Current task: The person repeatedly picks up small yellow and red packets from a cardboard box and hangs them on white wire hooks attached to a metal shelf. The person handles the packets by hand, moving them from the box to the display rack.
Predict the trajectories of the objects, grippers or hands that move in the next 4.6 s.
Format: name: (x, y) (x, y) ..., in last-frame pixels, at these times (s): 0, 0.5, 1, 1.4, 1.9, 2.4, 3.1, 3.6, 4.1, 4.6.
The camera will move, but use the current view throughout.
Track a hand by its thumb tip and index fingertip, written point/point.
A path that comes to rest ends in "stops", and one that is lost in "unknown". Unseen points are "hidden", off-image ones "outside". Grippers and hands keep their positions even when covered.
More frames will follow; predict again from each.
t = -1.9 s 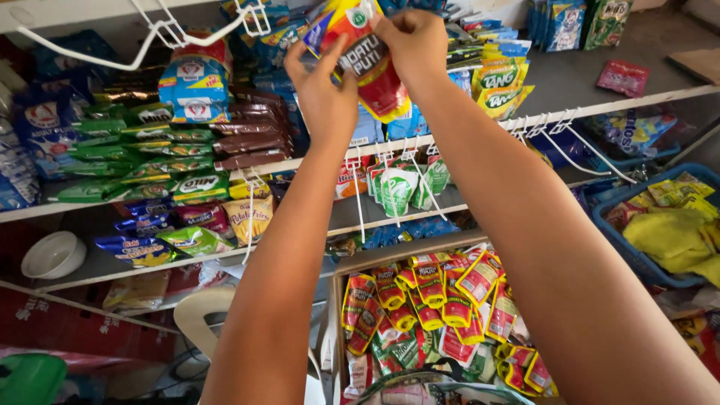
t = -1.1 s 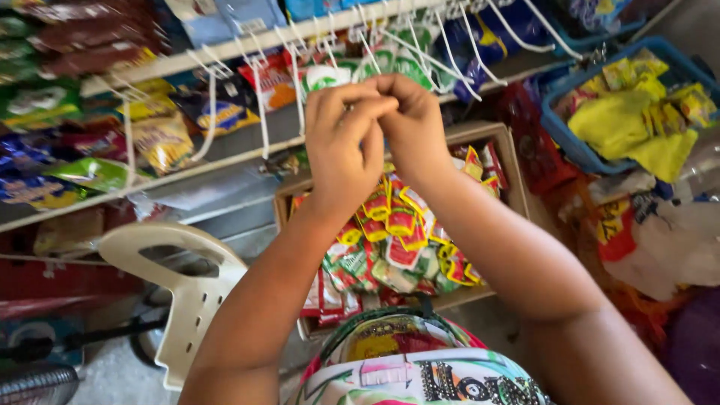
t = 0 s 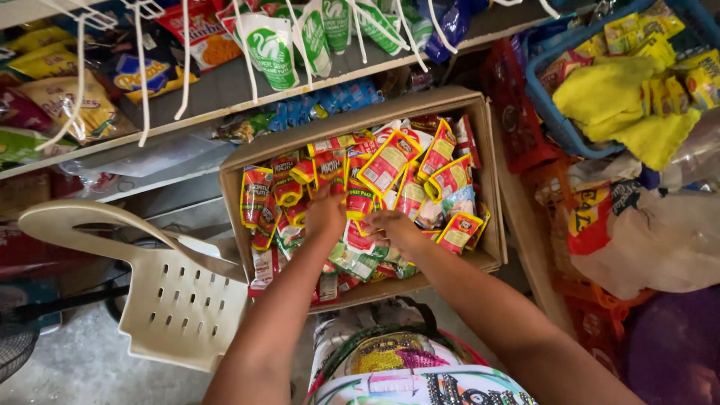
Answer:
red and yellow Datu Puti packet: (330, 172) (334, 220) (307, 240) (238, 250) outside hidden hidden hidden outside outside
left hand: (343, 204)/(346, 192) (347, 264)/(350, 250) (329, 269)/(299, 246) (296, 239)/(279, 217) unknown
right hand: (375, 218)/(367, 220) (350, 214)/(344, 223) (323, 197)/(317, 191) (303, 156)/(278, 160) outside unknown

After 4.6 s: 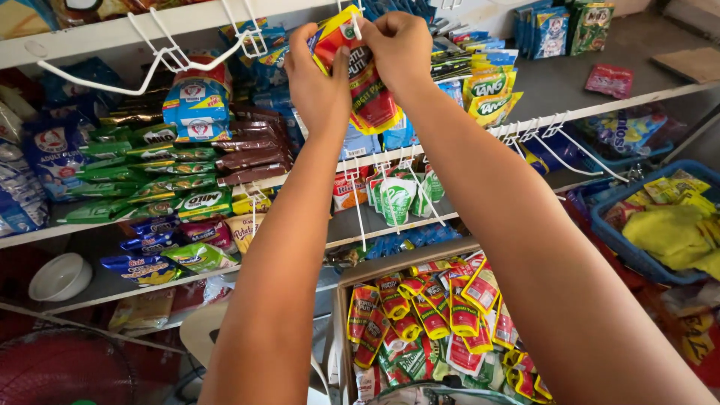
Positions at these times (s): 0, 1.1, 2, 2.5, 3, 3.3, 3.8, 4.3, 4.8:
red and yellow Datu Puti packet: (363, 79) hidden hidden hidden hidden (390, 79) (390, 79) (390, 79) hidden
red and yellow Datu Puti packet: (481, 287) (481, 287) (480, 269) (483, 297) (478, 301) (460, 293) (435, 243) (397, 119) (374, 75)
left hand: (343, 49)/(310, 28) (425, 227)/(428, 225) (473, 304)/(472, 280) (469, 315)/(464, 297) (476, 321)/(469, 311) (461, 316)/(449, 308) (429, 253)/(394, 217) (377, 47)/(370, 47) outside
right hand: (361, 20)/(371, 41) (441, 213)/(437, 213) (494, 323)/(487, 319) (496, 310)/(490, 315) (485, 284)/(485, 286) (471, 274)/(468, 279) (446, 207)/(437, 213) (400, 43)/(393, 39) outside

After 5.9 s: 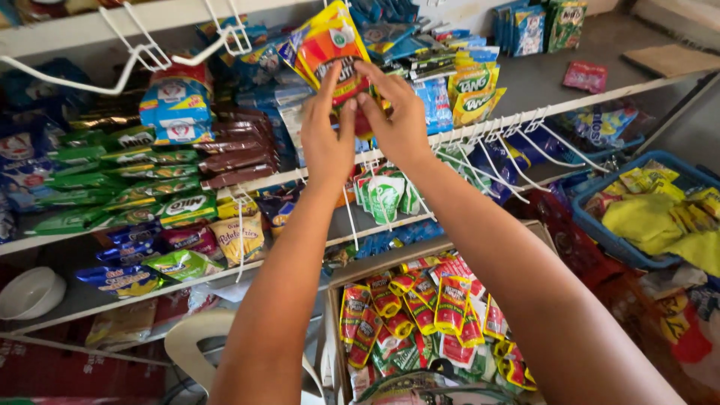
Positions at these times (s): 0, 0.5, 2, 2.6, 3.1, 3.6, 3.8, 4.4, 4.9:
red and yellow Datu Puti packet: (342, 70) (342, 90) hidden hidden hidden (425, 93) (425, 93) hidden hidden
red and yellow Datu Puti packet: (452, 304) (452, 304) (452, 304) (458, 308) (467, 294) (456, 275) (449, 243) (396, 96) (373, 71)
left hand: (349, 102)/(335, 64) (347, 100)/(324, 63) (455, 330)/(437, 304) (473, 334)/(459, 320) (476, 323)/(450, 302) (446, 242)/(439, 235) (438, 204)/(433, 203) (369, 0)/(359, 13) outside
right hand: (364, 98)/(360, 65) (359, 98)/(351, 60) (469, 334)/(461, 325) (468, 309)/(464, 317) (476, 265)/(471, 267) (442, 242)/(433, 246) (436, 205)/(425, 208) (394, 9)/outside outside

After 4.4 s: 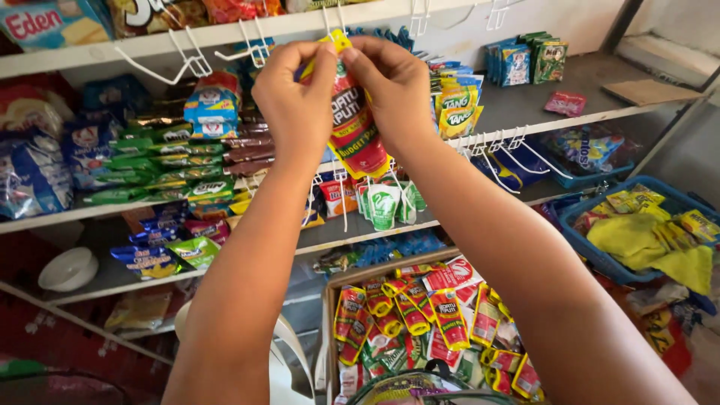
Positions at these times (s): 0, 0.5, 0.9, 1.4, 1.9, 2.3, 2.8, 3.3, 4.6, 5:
red and yellow Datu Puti packet: (354, 116) (339, 97) (345, 101) (349, 106) (352, 82) (351, 85) (365, 85) stops
red and yellow Datu Puti packet: (449, 318) (449, 318) (449, 318) (449, 318) (449, 318) (449, 318) (449, 318) (449, 318) (448, 335) (445, 306)
left hand: (328, 47)/(323, 55) (316, 26)/(314, 35) (315, 33)/(315, 44) (325, 50)/(322, 58) (342, 89)/(336, 68) (350, 98)/(338, 72) (367, 140)/(361, 110) (454, 234)/(452, 227) (454, 347)/(436, 328) (454, 337)/(438, 323)
right hand: (349, 53)/(342, 45) (336, 34)/(330, 33) (336, 36)/(334, 38) (347, 55)/(348, 47) (371, 75)/(350, 50) (371, 73)/(351, 52) (400, 124)/(390, 108) (465, 229)/(451, 223) (460, 322)/(452, 324) (463, 287)/(455, 288)

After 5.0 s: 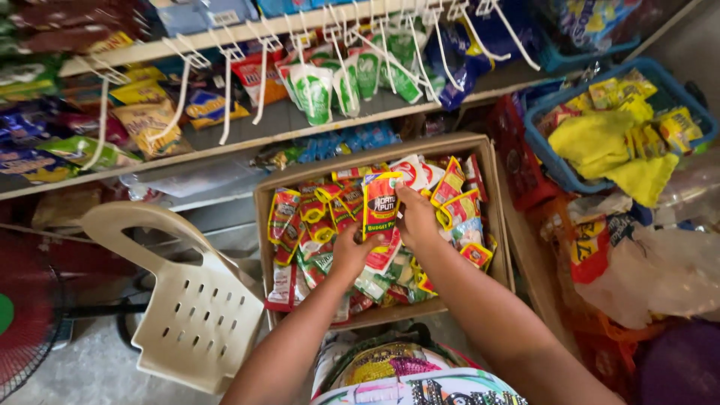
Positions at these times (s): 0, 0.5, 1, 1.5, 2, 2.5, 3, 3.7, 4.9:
red and yellow Datu Puti packet: (381, 204) (350, 179) (220, 59) outside outside outside outside outside outside
red and yellow Datu Puti packet: (352, 200) (352, 200) (352, 200) (352, 200) (352, 200) (352, 200) (352, 200) (352, 200) (369, 203)
left hand: (384, 236)/(372, 221) (329, 173)/(306, 148) outside outside outside outside outside outside (373, 203)/(355, 200)
right hand: (401, 185)/(393, 186) (367, 145)/(359, 153) outside outside outside outside outside outside (397, 232)/(397, 224)

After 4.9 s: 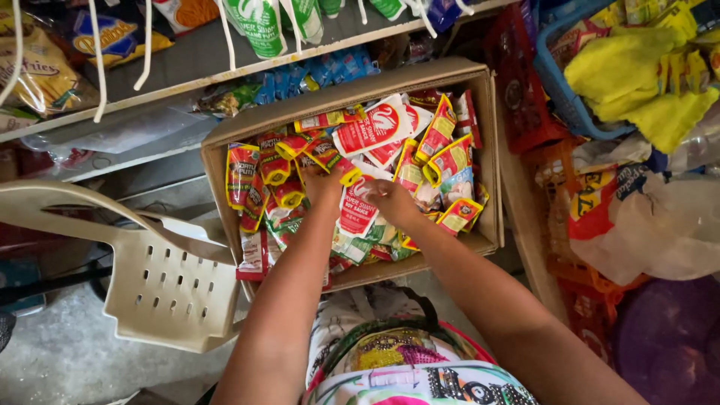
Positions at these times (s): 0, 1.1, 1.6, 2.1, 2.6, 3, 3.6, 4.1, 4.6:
red and yellow Datu Puti packet: (334, 162) (347, 170) (329, 147) (91, 154) hidden hidden hidden hidden hidden
left hand: (338, 164)/(318, 159) (347, 206)/(334, 190) (335, 191)/(324, 170) outside unknown
right hand: (367, 197)/(366, 186) (348, 158)/(341, 155) (346, 122)/(332, 126) (118, 93)/(117, 107) unknown

